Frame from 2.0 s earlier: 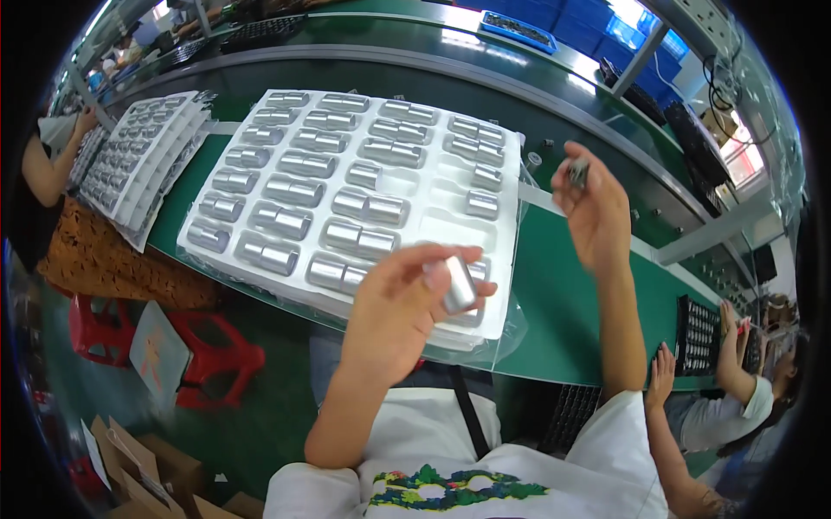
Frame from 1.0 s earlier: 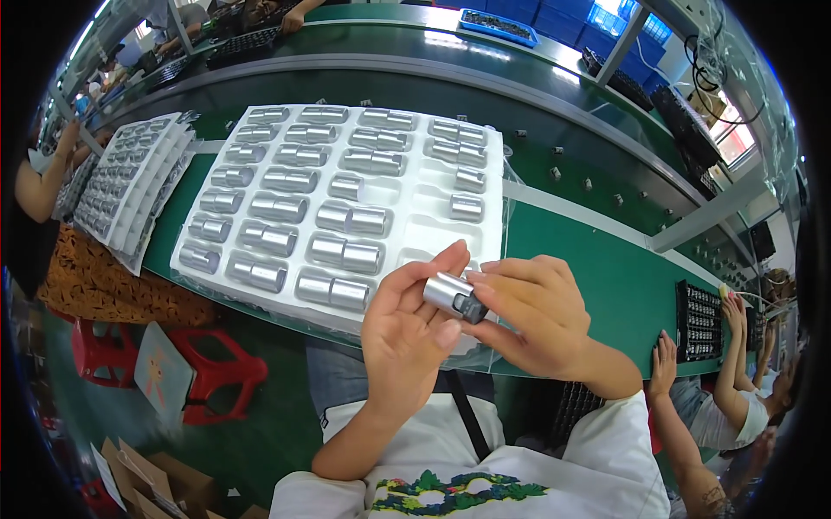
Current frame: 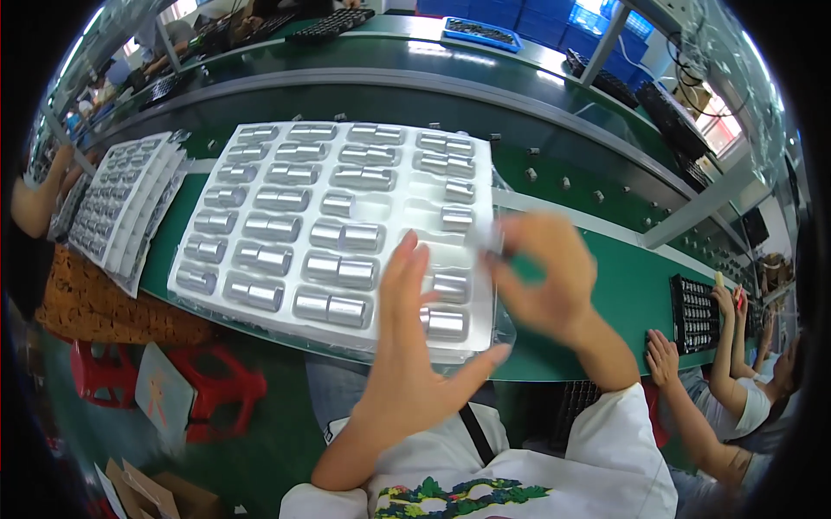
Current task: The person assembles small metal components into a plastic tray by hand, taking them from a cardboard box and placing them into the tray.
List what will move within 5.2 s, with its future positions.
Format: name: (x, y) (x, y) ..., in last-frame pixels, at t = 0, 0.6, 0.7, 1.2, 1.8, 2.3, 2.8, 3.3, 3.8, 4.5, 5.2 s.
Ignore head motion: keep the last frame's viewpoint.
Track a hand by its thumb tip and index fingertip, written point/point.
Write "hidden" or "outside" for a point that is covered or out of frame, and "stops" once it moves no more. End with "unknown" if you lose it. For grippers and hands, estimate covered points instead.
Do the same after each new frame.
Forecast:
silver metal cylinder shell: (486, 237) (516, 159) (516, 159) (516, 159) (516, 159) hidden hidden hidden hidden hidden hidden
silver metal cylinder shell: (449, 287) (468, 283) (471, 283) (464, 291) (469, 298) (496, 303) (529, 163) (541, 166) stops
dark gray plug insert: hidden (527, 173) (529, 170) (515, 200) (482, 298) (463, 325) hidden hidden hidden hidden hidden
silver metal cylinder shell: (418, 320) hidden hidden hidden hidden hidden (428, 315) (438, 304) (360, 272) (351, 266) (451, 320)
dark gray plug insert: hidden hidden hidden hidden hidden hidden hidden hidden (475, 217) (448, 289) hidden
left hand: (484, 330)/(464, 266) (453, 298)/(443, 270) (454, 297)/(446, 269) (445, 305)/(439, 265) (439, 308)/(440, 269) (485, 332)/(467, 272) (441, 341)/(440, 309) (421, 318)/(415, 282) (332, 272)/(327, 262) (342, 275)/(340, 259) (442, 321)/(427, 278)
right hand: (497, 244)/(512, 216) (523, 177)/(529, 167) (524, 173)/(527, 161) (531, 202)/(501, 173) (484, 327)/(477, 275) (471, 333)/(475, 304) (509, 171)/(517, 152) (520, 169)/(530, 152) (466, 224)/(452, 198) (439, 321)/(432, 279) (470, 363)/(469, 344)

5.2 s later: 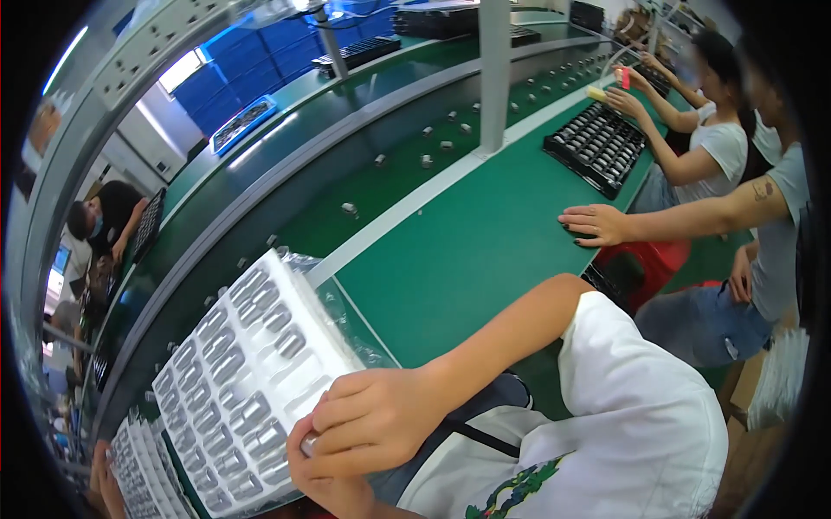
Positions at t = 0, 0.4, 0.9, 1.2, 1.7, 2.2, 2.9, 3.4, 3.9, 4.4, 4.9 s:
silver metal cylinder shell: (312, 444) (258, 258) (252, 300) (252, 300) (252, 300) (252, 300) hidden hidden hidden hidden hidden
silver metal cylinder shell: hidden (322, 434) (309, 436) (286, 438) (297, 444) (297, 446) (269, 307) (267, 283) stops
dark gray plug insert: hidden hidden (346, 206) (311, 208) (300, 415) (315, 432) hidden hidden hidden hidden hidden
silver metal cylinder shell: (285, 463) (285, 463) (285, 463) (285, 463) (285, 463) (285, 463) (280, 466) (276, 468) (264, 474) (247, 476) (248, 486)
dark gray plug insert: hidden hidden hidden hidden hidden hidden hidden hidden (382, 184) (273, 343) (298, 434)
left hand: (317, 442)/(297, 413) (347, 432)/(312, 415) (335, 431)/(299, 413) (297, 437)/(274, 411) (315, 445)/(286, 412) (311, 434)/(298, 415) (324, 461)/(286, 446) (300, 470)/(276, 455) (303, 451)/(271, 434) (284, 451)/(261, 433) (305, 446)/(279, 421)
right hand: (347, 461)/(322, 459) (295, 240)/(290, 214) (346, 220)/(340, 201) (312, 204)/(303, 199) (327, 424)/(267, 398) (340, 437)/(303, 427) (284, 310)/(269, 292) (345, 206)/(340, 175) (373, 192)/(379, 173) (262, 334)/(253, 333) (320, 451)/(282, 428)

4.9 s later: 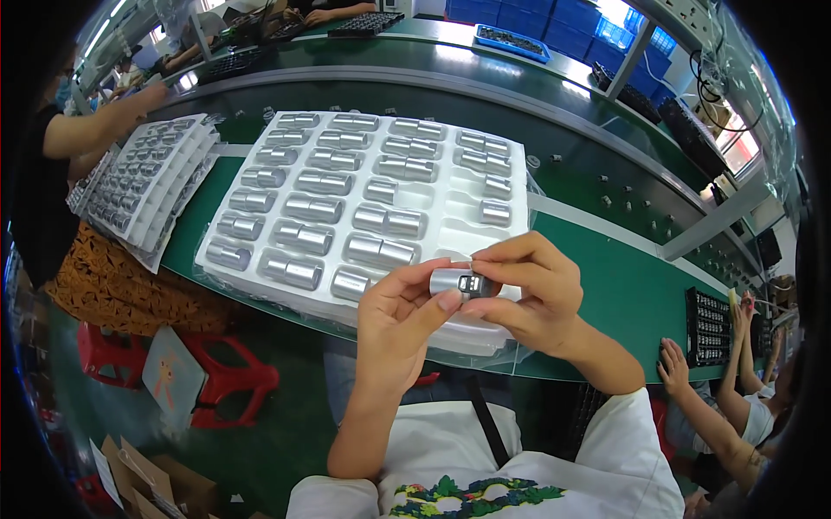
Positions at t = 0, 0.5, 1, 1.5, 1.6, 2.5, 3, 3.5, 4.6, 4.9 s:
silver metal cylinder shell: (448, 283) (472, 286) (571, 177) (547, 172) (547, 172) (547, 172) (547, 172) hidden hidden hidden
dark gray plug insert: (475, 284) (457, 304) hidden hidden hidden hidden hidden hidden hidden hidden
silver metal cylinder shell: (349, 284) (349, 284) (358, 285) (362, 272) (398, 273) (456, 297) (446, 308) (452, 290) (539, 168) (539, 168)
dark gray plug insert: hidden hidden hidden (589, 193) (583, 178) (499, 278) (477, 311) (476, 303) hidden hidden
left hand: (454, 299)/(445, 256) (477, 312)/(463, 259) (363, 308)/(353, 276) (381, 288)/(360, 252) (403, 290)/(384, 250) (430, 290)/(454, 260) (420, 276)/(452, 274) (464, 306)/(447, 259) (399, 272)/(398, 242) (404, 270)/(400, 240)
right hand: (464, 315)/(477, 267) (467, 308)/(471, 288) (547, 172)/(556, 162) (582, 192)/(591, 181) (579, 180)/(585, 175) (503, 314)/(496, 259) (486, 326)/(483, 287) (476, 315)/(490, 303) (554, 172)/(565, 158) (573, 186)/(583, 182)

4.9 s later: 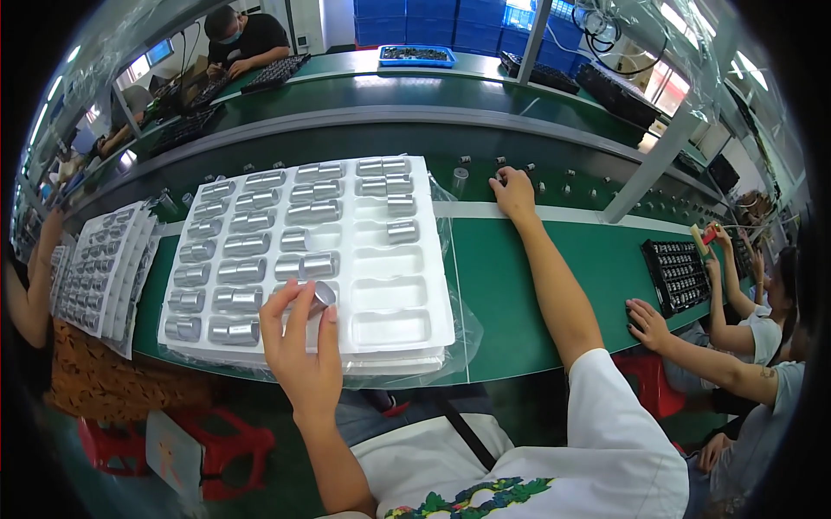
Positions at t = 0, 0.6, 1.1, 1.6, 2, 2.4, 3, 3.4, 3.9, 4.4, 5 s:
silver metal cylinder shell: (319, 297) (313, 307) (321, 320) (310, 319) (324, 300) (458, 182) (450, 181) (450, 181) (450, 181) hidden hidden
dark gray plug insert: (501, 179) (398, 225) (366, 305) (349, 332) hidden hidden hidden hidden hidden hidden hidden
silver metal cylinder shell: (285, 298) (285, 298) (285, 298) (285, 298) (285, 298) (305, 301) (323, 312) (313, 312) (356, 333) (380, 329) (388, 319)
dark gray plug insert: hidden hidden hidden hidden hidden hidden (503, 171) (401, 190) (404, 276) (391, 324) (394, 332)
left hand: (325, 312)/(311, 286) (322, 324)/(310, 292) (356, 334)/(331, 292) (373, 327)/(340, 276) (380, 336)/(317, 287) (317, 307)/(302, 286) (316, 317)/(304, 288) (307, 320)/(303, 282) (354, 339)/(341, 284) (366, 321)/(381, 309) (417, 332)/(395, 295)
right hand: (494, 180)/(503, 173) (416, 223)/(379, 201) (390, 327)/(365, 290) (372, 330)/(350, 312) (370, 297)/(357, 282) (451, 187)/(459, 172) (494, 175)/(502, 165) (417, 199)/(390, 180) (420, 300)/(400, 255) (420, 342)/(401, 309) (403, 342)/(389, 320)

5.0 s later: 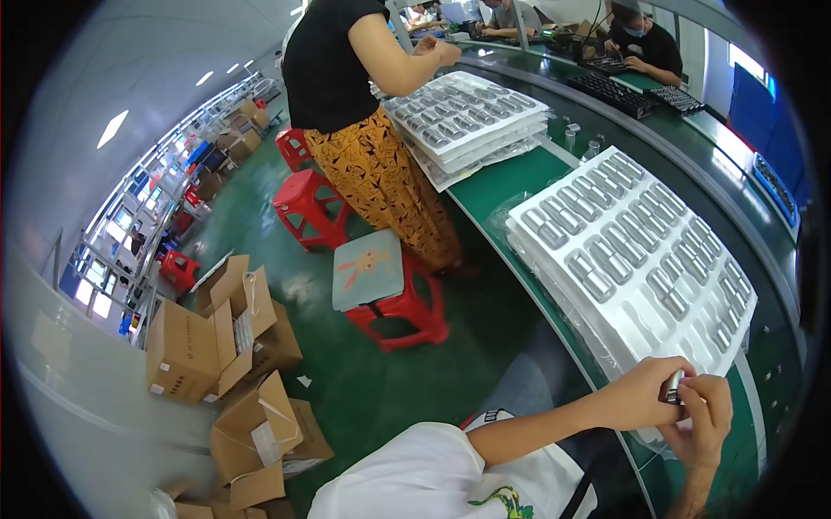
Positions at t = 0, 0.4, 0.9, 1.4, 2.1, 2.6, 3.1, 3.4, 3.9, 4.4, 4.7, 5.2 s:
silver metal cylinder shell: (675, 385) (734, 350) (758, 336) (745, 331) hidden hidden hidden hidden hidden hidden hidden hidden
silver metal cylinder shell: hidden hidden hidden (675, 303) (679, 338) (685, 347) (670, 366) (670, 368) (771, 349) hidden hidden hidden
dark gray plug insert: hidden hidden hidden hidden (760, 331) (704, 361) (661, 375) (664, 375) hidden hidden hidden hidden
silver metal cylinder shell: (658, 286) (658, 286) (658, 286) (658, 286) (658, 286) (658, 286) (658, 286) (658, 286) (660, 288) (670, 296) (673, 335) (681, 357)
dark gray plug insert: hidden hidden hidden hidden hidden hidden hidden hidden hidden hidden (746, 328) (775, 325)
left hand: (682, 412)/(692, 376) (703, 391)/(714, 334) (676, 327)/(683, 309) (672, 309)/(675, 291) (671, 339)/(678, 309) (678, 353)/(688, 322) (678, 391)/(682, 353) (678, 388)/(679, 342) (660, 299)/(668, 274) (672, 313)/(678, 287) (673, 338)/(678, 304) (683, 356)/(699, 331)
right hand: (666, 408)/(687, 389) (732, 357)/(747, 338) (753, 341)/(764, 331) (771, 381)/(779, 382) (760, 344)/(767, 306) (690, 381)/(714, 348) (672, 383)/(689, 372) (674, 386)/(693, 373) (766, 344)/(772, 346) (744, 325)/(752, 330) (743, 329)/(750, 318) (784, 331)/(776, 312)

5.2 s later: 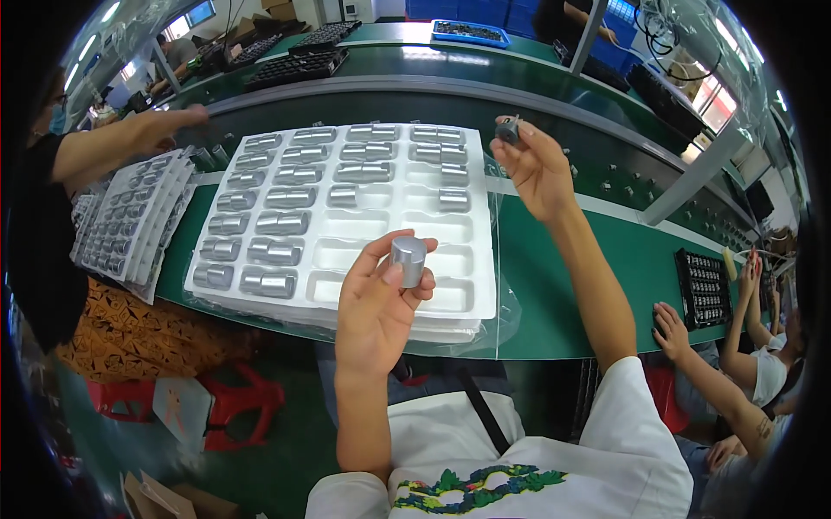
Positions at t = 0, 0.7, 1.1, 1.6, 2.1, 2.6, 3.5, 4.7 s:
silver metal cylinder shell: (408, 261) (406, 275) (401, 275) (399, 266) (398, 241) (492, 157) (492, 157) hidden
dark gray plug insert: (509, 131) (430, 269) (420, 273) (417, 277) hidden hidden hidden hidden
silver metal cylinder shell: (343, 196) (343, 196) (343, 196) (343, 196) (343, 196) (331, 198) (364, 265) (428, 301)
dark gray plug insert: hidden hidden hidden hidden hidden hidden (551, 125) (453, 294)
left hand: (393, 269)/(401, 225) (371, 258)/(393, 257) (373, 256)/(398, 260) (385, 259)/(399, 243) (428, 264)/(398, 215) (330, 213)/(328, 186) (373, 270)/(356, 218) (425, 292)/(443, 288)
right hand: (526, 126)/(501, 120) (446, 288)/(422, 242) (435, 294)/(412, 257) (421, 293)/(427, 262) (431, 257)/(433, 232) (497, 159)/(505, 147) (551, 118)/(550, 106) (476, 317)/(462, 285)

